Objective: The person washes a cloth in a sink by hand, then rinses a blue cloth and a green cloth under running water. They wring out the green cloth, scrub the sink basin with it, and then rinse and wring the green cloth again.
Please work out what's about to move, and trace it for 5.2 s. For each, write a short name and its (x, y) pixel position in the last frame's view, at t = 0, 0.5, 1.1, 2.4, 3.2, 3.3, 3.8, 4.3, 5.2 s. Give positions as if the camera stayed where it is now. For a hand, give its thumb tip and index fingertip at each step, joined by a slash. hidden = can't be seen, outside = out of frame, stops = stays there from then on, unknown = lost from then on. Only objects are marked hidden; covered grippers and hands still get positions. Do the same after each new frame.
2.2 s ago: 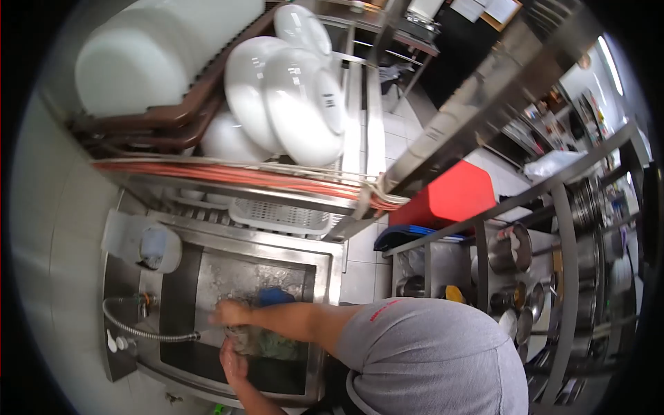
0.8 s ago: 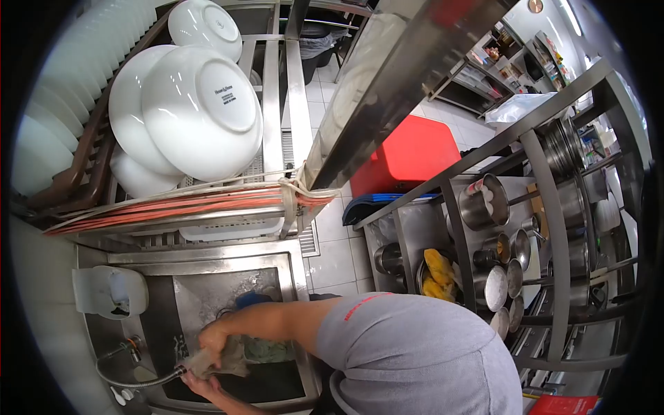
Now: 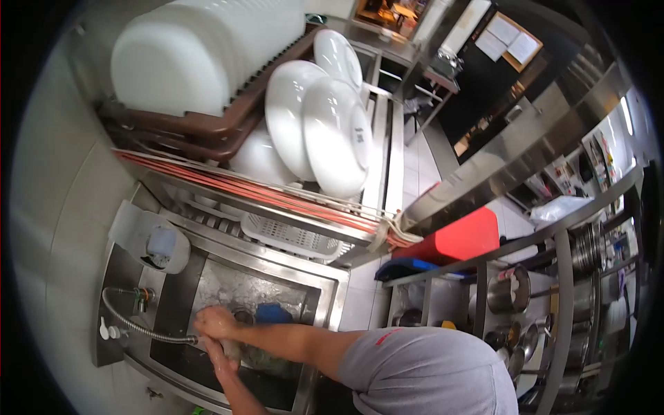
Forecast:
beige cloth: (229, 349) (219, 343) (226, 348) (234, 351) (208, 319) (209, 341) (225, 340) (214, 341) (208, 345)
left hand: (207, 329)/(217, 327) (199, 346)/(204, 334) (206, 335)/(215, 328) unknown
right hand: (197, 326)/(203, 318) (195, 322)/(203, 320) (204, 324)/(207, 320) (200, 330)/(209, 326) (197, 322)/(202, 324) (197, 337)/(204, 336) (202, 343)/(206, 333) (191, 338)/(199, 339) (192, 334)/(196, 335)

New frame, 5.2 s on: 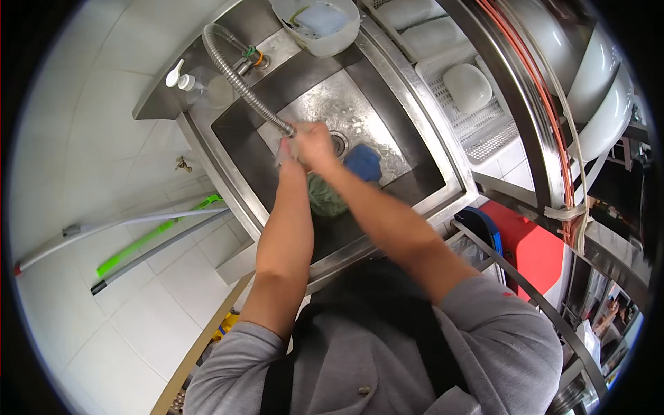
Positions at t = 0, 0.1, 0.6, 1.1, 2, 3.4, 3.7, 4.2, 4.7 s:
beige cloth: (290, 148) (297, 139) (312, 123) (315, 160) (305, 155) (256, 246) (271, 234) (249, 235) hidden
blue cloth: (362, 163) (362, 163) (362, 163) (362, 163) (362, 163) (362, 163) (362, 163) (348, 165) (311, 147)
left hand: (289, 128)/(297, 120) (295, 125)/(306, 119) (312, 120)/(306, 124) (307, 170)/(290, 151) (307, 131)/(313, 124) (258, 256)/(243, 245) (278, 245)/(264, 233) (244, 241)/(237, 234) (303, 147)/(302, 139)
right hand: (286, 127)/(288, 130) (292, 131)/(298, 132) (325, 104)/(335, 100) (300, 149)/(291, 146) (327, 136)/(305, 119) (259, 212)/(265, 199) (354, 168)/(362, 166) (345, 149)/(347, 153) (288, 145)/(290, 141)

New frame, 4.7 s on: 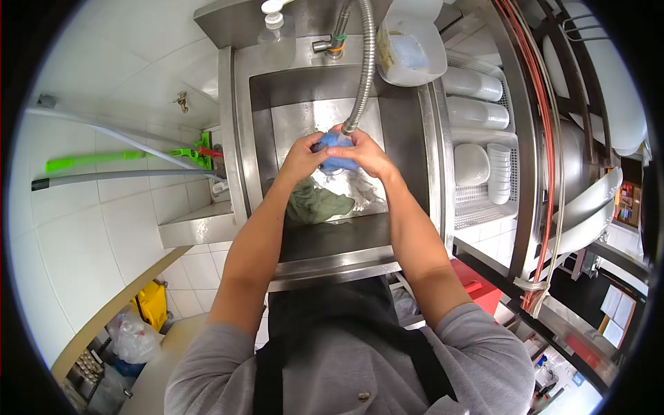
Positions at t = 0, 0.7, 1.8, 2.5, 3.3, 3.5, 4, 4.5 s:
blue cloth: (337, 151) (335, 150) (336, 171) (312, 142) (309, 142) (314, 149) (334, 150) (330, 158)
left hand: (335, 148)/(334, 140) (335, 125)/(334, 133) (332, 138)/(337, 141) (304, 121)/(312, 122) (312, 131)/(315, 126) (296, 131)/(306, 130) (335, 135)/(345, 138) (336, 153)/(331, 137)
right hand: (331, 139)/(331, 136) (345, 132)/(341, 129) (331, 126)/(336, 134) (331, 152)/(332, 139) (325, 170)/(331, 163) (342, 135)/(334, 128) (322, 135)/(324, 139) (328, 141)/(336, 142)

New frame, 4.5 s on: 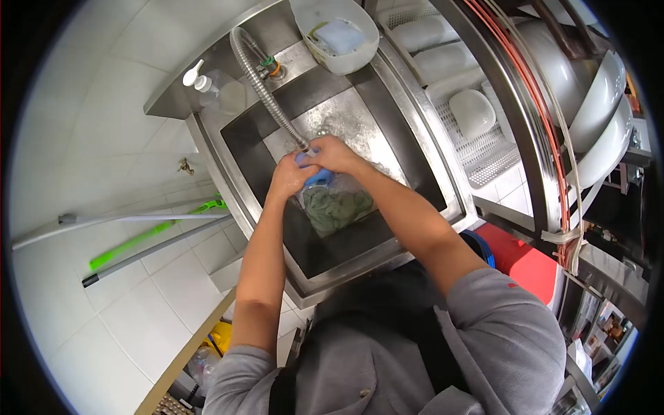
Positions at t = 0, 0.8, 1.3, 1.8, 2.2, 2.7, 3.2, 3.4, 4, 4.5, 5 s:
blue cloth: (314, 171) (323, 180) (309, 168) (333, 162) (311, 161) (326, 149) (313, 178) (311, 170) (323, 178) (308, 168) (325, 181)
left hand: (316, 165)/(307, 152) (312, 148)/(326, 148) (282, 153)/(295, 150) (293, 148)/(305, 145) (296, 147)/(303, 138) (304, 142)/(317, 140) (306, 166)/(293, 150) (304, 153)/(300, 148) (307, 144)/(322, 145) (280, 144)/(292, 138) (309, 148)/(324, 151)
right hand: (302, 159)/(313, 154) (306, 139)/(308, 143) (313, 164)/(311, 155) (293, 155)/(297, 154) (320, 174)/(314, 152) (298, 147)/(309, 140) (301, 157)/(305, 155) (309, 151)/(311, 144) (299, 143)/(301, 145) (330, 180)/(325, 163) (300, 151)/(305, 150)

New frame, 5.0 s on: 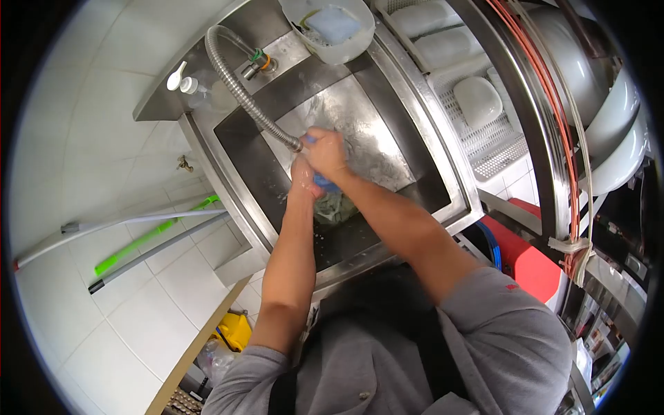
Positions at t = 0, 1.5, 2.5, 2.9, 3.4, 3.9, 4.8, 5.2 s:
blue cloth: (323, 176) (325, 168) (319, 148) (323, 170) (305, 154) (323, 163) (318, 175) (298, 147)
left hand: (306, 143)/(321, 145) (301, 150)/(311, 145) (277, 144)/(296, 143) (308, 138)/(320, 146) (274, 149)/(286, 139) (301, 137)/(310, 135) (306, 187)/(277, 165) (316, 157)/(316, 149)
right hand: (295, 147)/(301, 145) (300, 136)/(306, 138) (279, 147)/(284, 143) (292, 133)/(302, 132) (294, 133)/(291, 136) (316, 131)/(323, 133) (314, 165)/(308, 160) (298, 138)/(292, 131)

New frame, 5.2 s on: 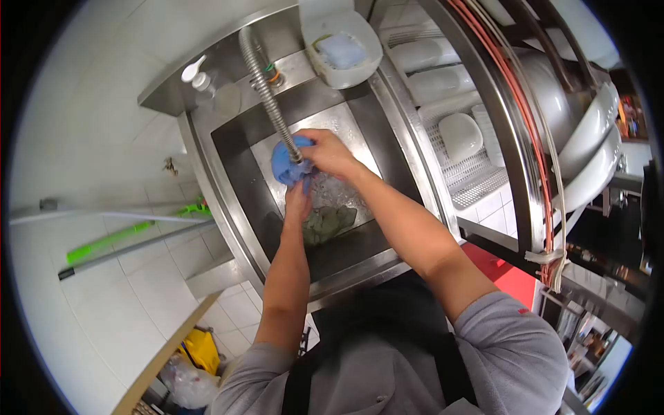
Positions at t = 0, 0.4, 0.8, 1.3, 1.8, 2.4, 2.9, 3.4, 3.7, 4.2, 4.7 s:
blue cloth: (292, 162) (307, 177) (301, 166) (311, 180) (314, 161) (302, 196) (247, 233) (203, 266) (237, 263) (238, 266) (223, 281)
green cloth: (328, 223) (328, 223) (328, 223) (328, 223) (328, 223) (328, 223) (328, 223) (328, 223) (328, 223) (308, 224) (296, 215)
left hand: (305, 175)/(305, 168) (327, 185)/(321, 162) (285, 156)/(302, 150) (318, 178)/(321, 171) (309, 159)/(304, 146) (322, 187)/(317, 186) (287, 195)/(292, 184) (209, 262)/(200, 252) (246, 272)/(231, 263) (250, 270)/(239, 268) (266, 207)/(259, 193)
right hand: (297, 151)/(292, 145) (301, 168)/(296, 159) (312, 172)/(313, 155) (332, 168)/(303, 148) (314, 171)/(318, 166) (312, 174)/(308, 166) (281, 209)/(280, 202) (238, 228)/(240, 229) (292, 154)/(286, 170) (311, 215)/(316, 209) (292, 175)/(297, 176)

